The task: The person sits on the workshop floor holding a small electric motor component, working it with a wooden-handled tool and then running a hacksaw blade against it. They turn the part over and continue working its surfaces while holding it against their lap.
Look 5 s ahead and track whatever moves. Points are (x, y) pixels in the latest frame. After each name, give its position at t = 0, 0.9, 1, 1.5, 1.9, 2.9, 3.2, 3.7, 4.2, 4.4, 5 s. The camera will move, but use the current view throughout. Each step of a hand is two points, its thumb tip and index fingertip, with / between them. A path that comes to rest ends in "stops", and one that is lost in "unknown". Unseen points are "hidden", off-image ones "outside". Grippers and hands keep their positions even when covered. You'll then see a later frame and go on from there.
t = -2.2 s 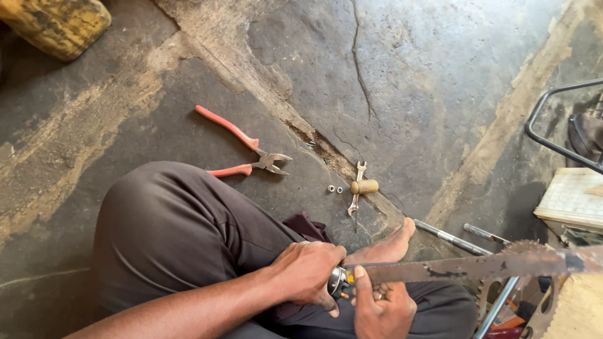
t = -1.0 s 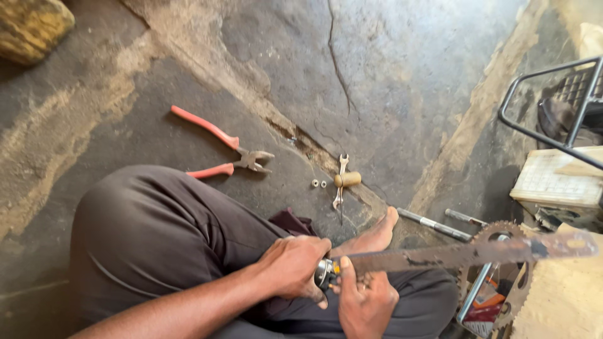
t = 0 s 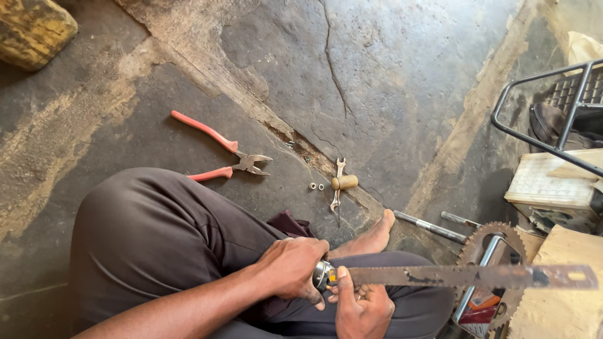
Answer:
rusty hacksaw blade: (464, 276) (450, 257) (450, 258) (456, 258) (460, 265) (447, 253) (447, 252) (450, 254) (453, 257) (454, 255) (460, 262)

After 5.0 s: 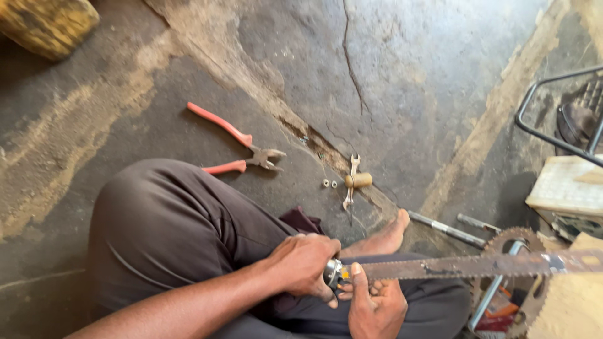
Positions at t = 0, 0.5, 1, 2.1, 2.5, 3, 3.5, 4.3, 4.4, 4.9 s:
rusty hacksaw blade: (476, 266) (477, 273) (479, 282) (476, 274) (480, 282) (479, 284) (480, 290) (473, 318) (474, 307) (486, 305)
right hand: (357, 265)/(360, 266) (359, 266)/(360, 268) (355, 267)/(353, 270) (357, 266)/(356, 269) (356, 265)/(354, 272) (356, 264)/(355, 269) (353, 267)/(356, 272) (351, 268)/(354, 279) (351, 267)/(353, 283) (369, 265)/(367, 268)

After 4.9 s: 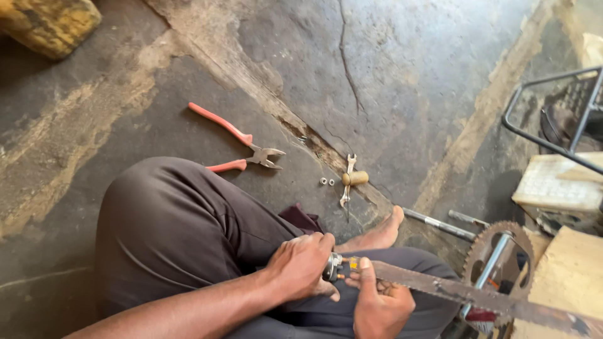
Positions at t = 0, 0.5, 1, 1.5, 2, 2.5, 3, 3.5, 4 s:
rusty hacksaw blade: (476, 297) (460, 273) (455, 264) (453, 266) (454, 267) (456, 265) (451, 262) (458, 264) (459, 266)
left hand: (335, 297)/(324, 250) (335, 291)/(320, 248) (325, 283)/(316, 250) stops
right hand: (364, 261)/(363, 264) (353, 261)/(353, 266) (349, 258)/(350, 265) (351, 260)/(350, 265) (349, 259)/(347, 267) (348, 260)/(347, 266) (348, 261)/(349, 268) stops

